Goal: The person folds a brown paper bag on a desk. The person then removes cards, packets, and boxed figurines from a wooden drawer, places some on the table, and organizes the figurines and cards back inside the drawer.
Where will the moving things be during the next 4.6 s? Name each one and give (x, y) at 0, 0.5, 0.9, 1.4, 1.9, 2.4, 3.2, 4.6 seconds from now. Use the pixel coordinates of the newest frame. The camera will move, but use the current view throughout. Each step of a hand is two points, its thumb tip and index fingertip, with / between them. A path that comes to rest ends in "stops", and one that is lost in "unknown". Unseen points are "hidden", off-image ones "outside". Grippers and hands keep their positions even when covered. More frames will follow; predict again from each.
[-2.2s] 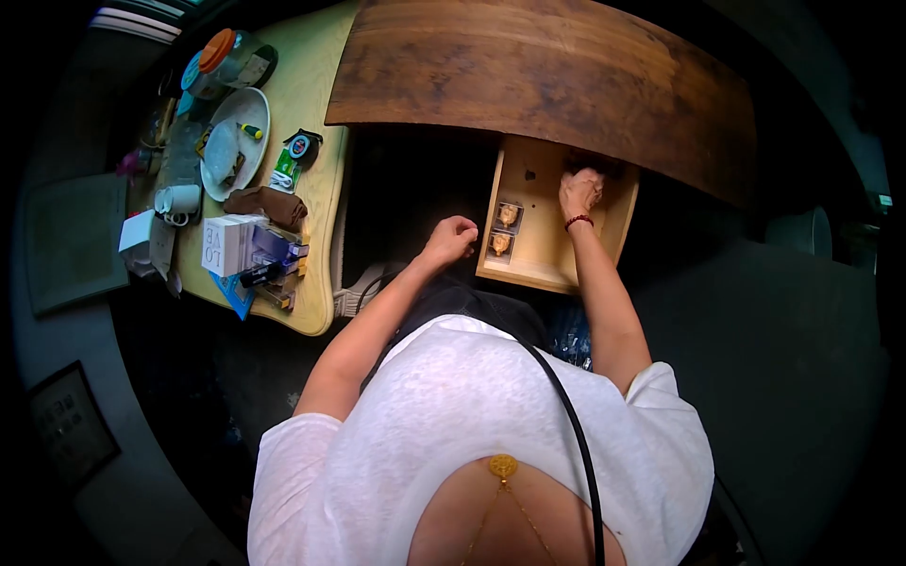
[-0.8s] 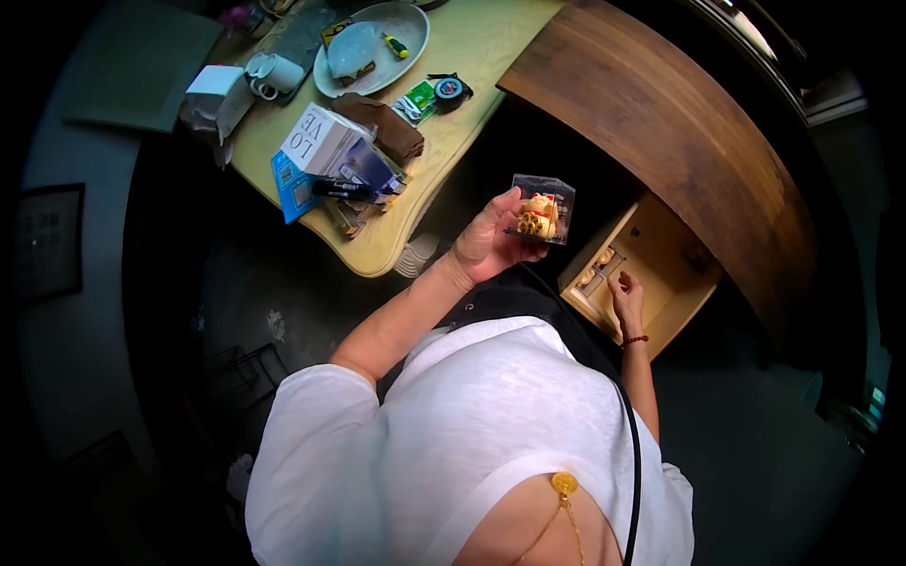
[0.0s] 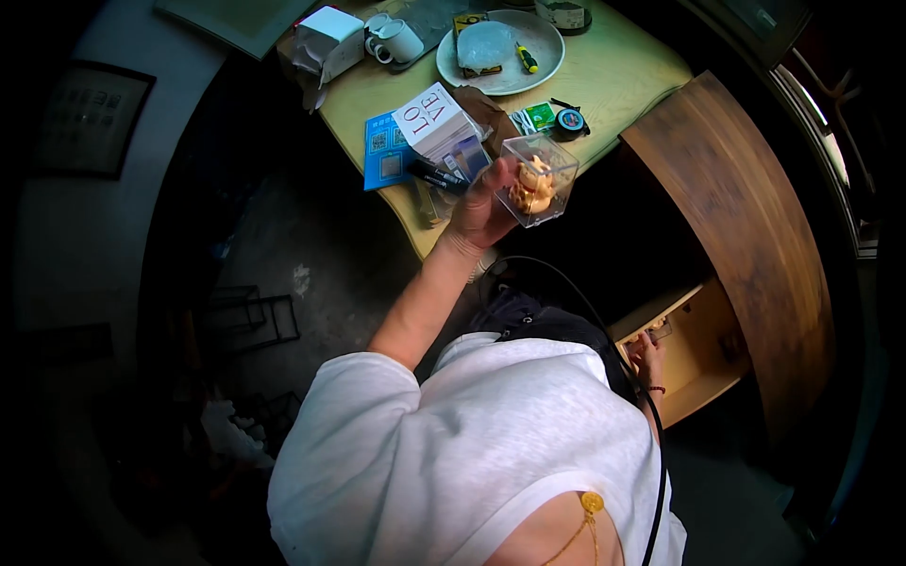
gold lucky cat figurine in clear box: (535, 181) (467, 145) (455, 142) (408, 148) (395, 153) (408, 149) (441, 142) (522, 152)
left hand: (495, 157)/(546, 157) (453, 142)/(464, 135) (429, 133)/(450, 133) (391, 142)/(436, 136) (396, 149)/(422, 142) (400, 145)/(437, 138) (397, 130)/(460, 123) (493, 136)/(544, 144)

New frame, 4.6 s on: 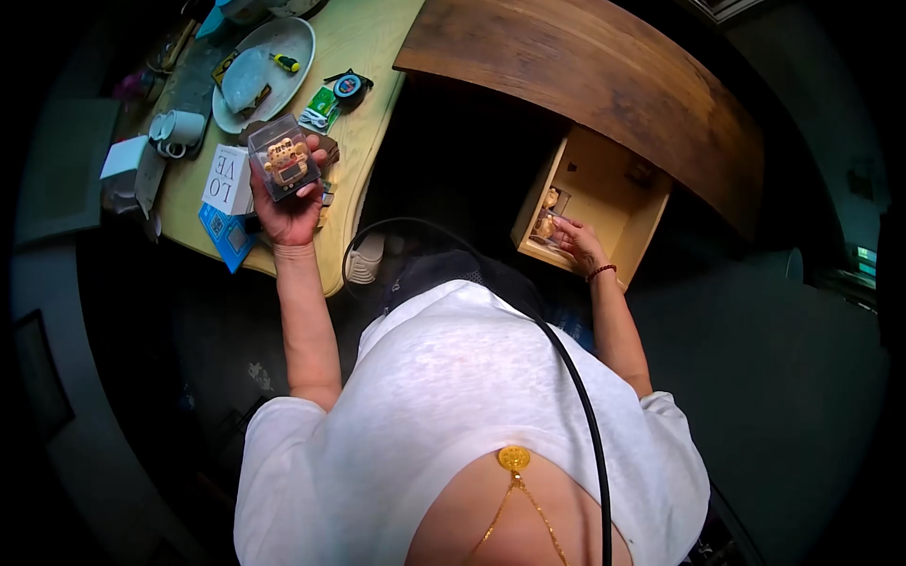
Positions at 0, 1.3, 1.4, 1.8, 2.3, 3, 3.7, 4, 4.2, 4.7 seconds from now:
gold lucky cat figurine in clear box: (285, 158) (466, 235) (469, 246) (428, 204) (438, 175) (489, 162) (501, 167) (510, 178) (508, 187) (507, 188)
gold lucky cat figurine in clear box: (548, 229) (540, 165) (533, 162) (512, 168) (527, 166) (585, 180) (612, 188) (589, 170) (587, 152) (576, 143)
left hand: (250, 168)/(302, 135) (438, 266)/(497, 191) (433, 281)/(497, 196) (396, 234)/(462, 152) (395, 161)/(467, 150) (465, 142)/(497, 143) (488, 151)/(506, 152) (496, 160)/(517, 163) (494, 170)/(512, 172) (490, 169)/(509, 173)
right hand: (556, 218)/(553, 220) (551, 197)/(564, 138) (540, 194)/(563, 138) (525, 221)/(551, 128) (534, 197)/(528, 159) unknown

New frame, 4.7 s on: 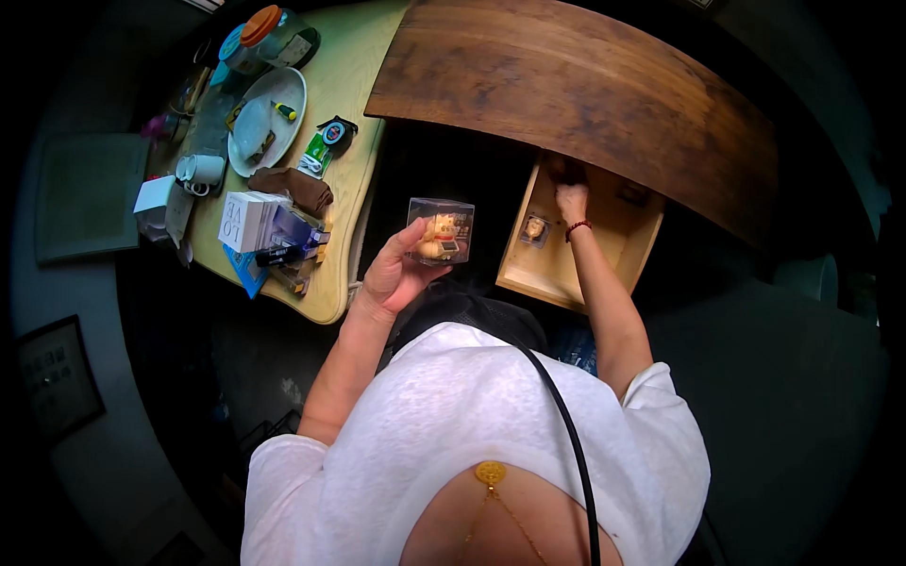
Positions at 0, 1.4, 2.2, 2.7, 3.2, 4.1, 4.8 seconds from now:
gold lucky cat figurine in clear box: (440, 232) (547, 228) (585, 171) stops
white lucky cat figurine in clear box: (634, 192) (634, 192) hidden hidden (630, 195) (573, 256) (566, 266)
left hand: (412, 218)/(444, 217) (540, 249)/(534, 207) (472, 255)/(469, 246) (485, 247)/(484, 239) (487, 248)/(487, 242) (562, 244)/(570, 254) (544, 253)/(552, 234)
right hand: (555, 172)/(563, 167) (552, 252)/(562, 218) (584, 191)/(588, 193) (572, 189)/(584, 187) (609, 201)/(620, 207) (575, 275)/(584, 241) (569, 280)/(577, 255)

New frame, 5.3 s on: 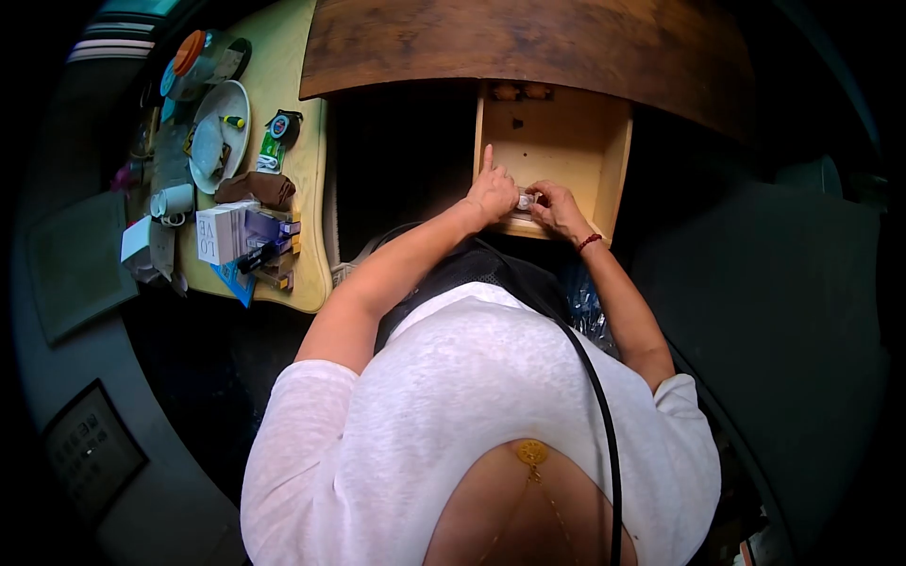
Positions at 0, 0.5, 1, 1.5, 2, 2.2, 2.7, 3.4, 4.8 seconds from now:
gold lucky cat figurine in clear box: (537, 92) (539, 95) (567, 159) (557, 207) stops
gold lucky cat figurine in clear box: (505, 92) (505, 92) (505, 92) (505, 92) (506, 103) (571, 154) (582, 207) stops
left hand: (498, 198)/(505, 192) (499, 200)/(506, 187) (505, 200)/(514, 187) (509, 205)/(520, 191) (469, 196)/(472, 180) (440, 203)/(442, 188) (435, 198)/(436, 183) (318, 251)/(317, 242) (203, 272)/(217, 266)
right hand: (534, 209)/(531, 194) (539, 113)/(552, 112) (567, 171)/(576, 145) (560, 210)/(561, 190) (508, 118)/(514, 104) (575, 160)/(572, 146) (583, 218)/(581, 202) (491, 187)/(493, 168) (209, 227)/(225, 216)

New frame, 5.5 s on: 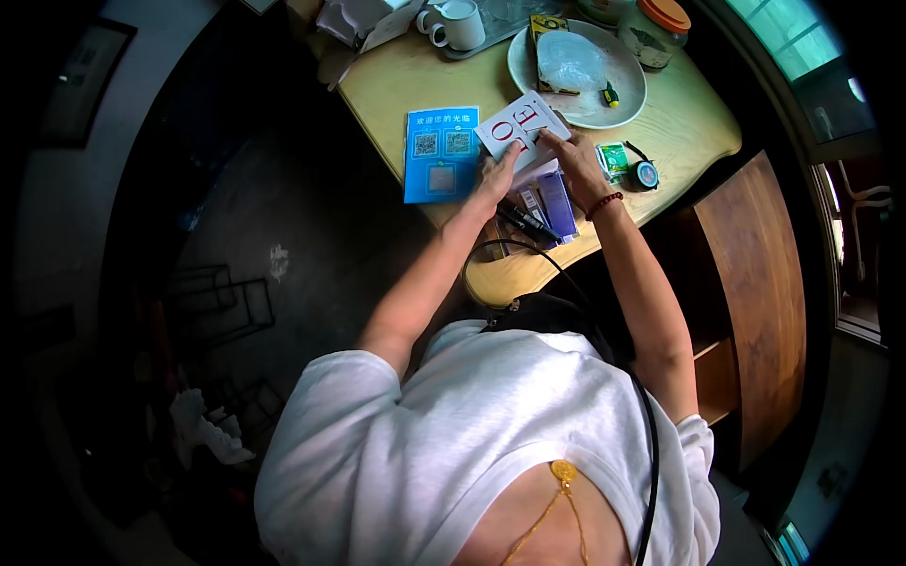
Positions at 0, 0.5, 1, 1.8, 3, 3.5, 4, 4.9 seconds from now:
stack of white LOVE cards: (522, 133) (534, 154) (649, 300) (668, 384) (684, 401) stops
wrapped pack of red heart cards: hidden hidden (516, 152) (516, 152) (516, 152) (517, 150) (515, 148) (700, 371)
left hand: (520, 141)/(506, 149) (529, 169)/(525, 136) (668, 316)/(669, 296) (687, 399)/(687, 384) (676, 320)/(687, 293) (517, 156)/(506, 150) (502, 143)/(495, 141) (712, 370)/(710, 329)
right hand: (542, 133)/(539, 137) (573, 171)/(556, 152) (688, 327)/(683, 310) (675, 447)/(670, 444) (709, 393)/(713, 387) (635, 290)/(634, 281) (531, 153)/(543, 152) (718, 379)/(716, 367)

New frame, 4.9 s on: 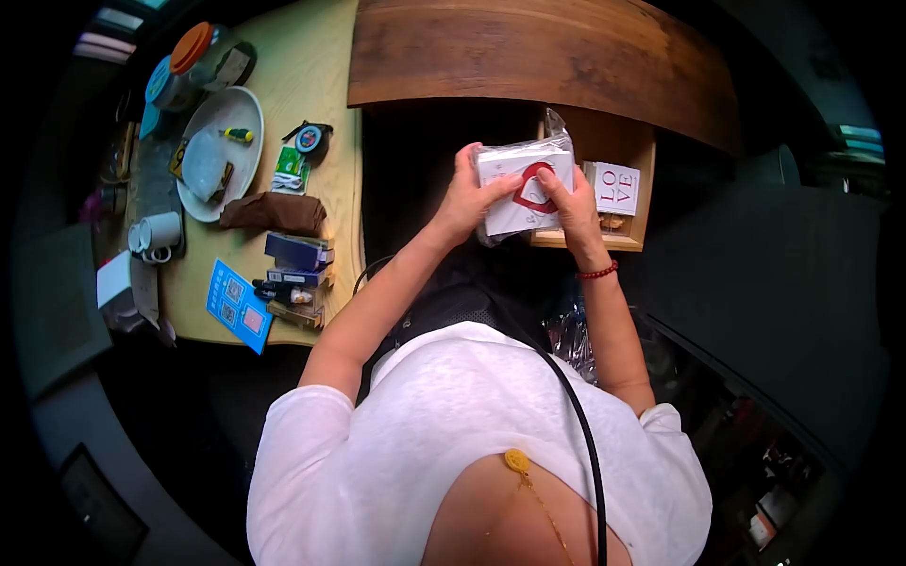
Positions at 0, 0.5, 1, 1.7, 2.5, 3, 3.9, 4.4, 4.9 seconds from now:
wrapped pack of red heart cards: (525, 185) (589, 178) (596, 173) (581, 188) (564, 186) stops
white figurine in clear box: hidden hidden hidden hidden (303, 295) (303, 295) (303, 295) (303, 296) (284, 285)
blue rectangular boxes: (294, 258) (294, 258) (294, 258) (294, 258) (294, 258) (285, 260) (280, 267) (276, 267) (262, 268)
black marker pen: (280, 296) (280, 296) (280, 296) (280, 296) (280, 296) (252, 288) stops
black marker pen with white label: (283, 287) (283, 287) (283, 287) (283, 287) (283, 287) (254, 280) (261, 260) stops
left hand: (515, 178)/(481, 145) (591, 168)/(556, 140) (583, 175)/(591, 134) (576, 194)/(574, 156) (280, 319)/(273, 322) (265, 275)/(250, 286) (281, 314)/(268, 319) (306, 314)/(272, 301) (261, 305)/(273, 293)
right hand: (541, 171)/(540, 156) (628, 190)/(614, 187) (610, 194)/(624, 167) (575, 196)/(574, 150) (312, 278)/(305, 255) (305, 285)/(289, 237) (316, 288)/(281, 245) (316, 284)/(282, 240) (302, 282)/(298, 249)

